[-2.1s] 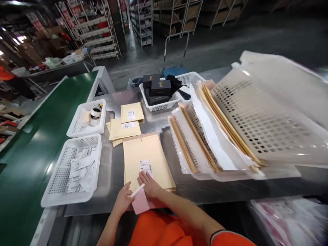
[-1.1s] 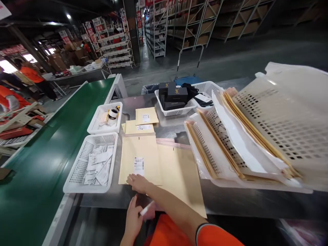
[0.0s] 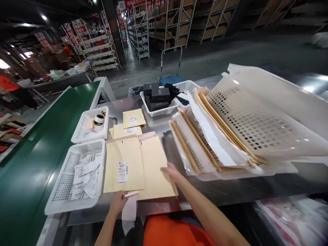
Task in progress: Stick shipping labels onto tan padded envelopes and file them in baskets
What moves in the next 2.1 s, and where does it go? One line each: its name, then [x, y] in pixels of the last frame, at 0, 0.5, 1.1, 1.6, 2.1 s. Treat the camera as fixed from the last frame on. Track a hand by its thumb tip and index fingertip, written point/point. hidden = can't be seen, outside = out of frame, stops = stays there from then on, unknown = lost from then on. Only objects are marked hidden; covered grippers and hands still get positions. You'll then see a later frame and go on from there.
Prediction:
stack of tan padded envelopes: [156, 168] [146, 149] [150, 173] [153, 169] [153, 169]
strip of shipping labels: [130, 206] [140, 219] [132, 215] [145, 211] [149, 212]
left hand: [126, 197]/[128, 198] [136, 210]/[137, 209] [126, 209]/[127, 206] [125, 213]/[117, 192] [147, 205]/[145, 208]
right hand: [161, 169]/[160, 165] [171, 155]/[171, 148] [158, 173]/[160, 167] [146, 197]/[145, 184] [155, 202]/[155, 202]

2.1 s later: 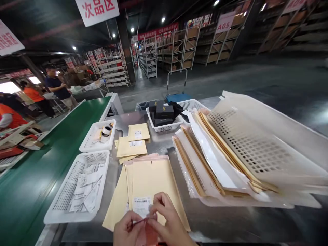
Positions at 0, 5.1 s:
stack of tan padded envelopes: [153, 184] [154, 193]
left hand: [144, 220]/[141, 225] [137, 209]/[135, 214]
right hand: [151, 218]/[152, 219] [176, 193]/[172, 197]

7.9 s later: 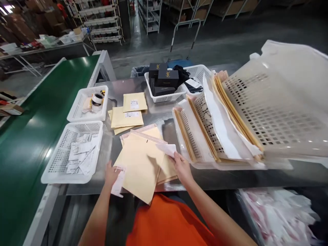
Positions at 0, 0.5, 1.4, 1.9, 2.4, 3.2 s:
stack of tan padded envelopes: [142, 163] [148, 157] stops
strip of shipping labels: [118, 182] [131, 188] [124, 200] [142, 196] [138, 177] [148, 200]
white shipping label: [167, 149] [177, 157] [149, 164] [149, 162] [153, 168] [153, 168]
left hand: [121, 172]/[121, 173] [129, 174]/[128, 176] [144, 194]/[145, 195] [142, 193]/[146, 193] [134, 172]/[137, 170] [163, 187]/[163, 193]
right hand: [174, 152]/[169, 152] [181, 161]/[175, 158] [149, 181]/[147, 168] [149, 190]/[145, 173] [149, 160]/[145, 161] [163, 188]/[159, 177]

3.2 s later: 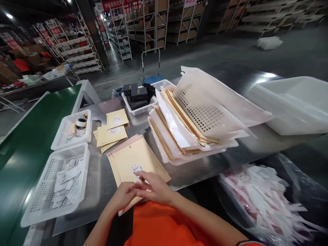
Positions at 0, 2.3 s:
strip of shipping labels: [128, 204] [52, 185]
left hand: [141, 188]/[144, 195] [57, 190]/[59, 193]
right hand: [137, 187]/[136, 179] [140, 171]/[148, 174]

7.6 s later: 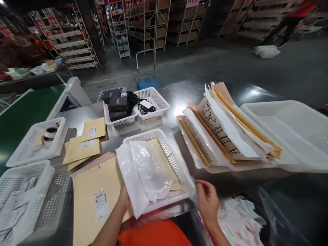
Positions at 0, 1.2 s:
white perforated plastic basket: [165, 167] [134, 165]
white plastic mailers with tan envelopes: [147, 171] [168, 167]
left hand: [129, 177]/[134, 181] [89, 211]/[76, 211]
right hand: [195, 183]/[196, 181] [178, 152]/[184, 145]

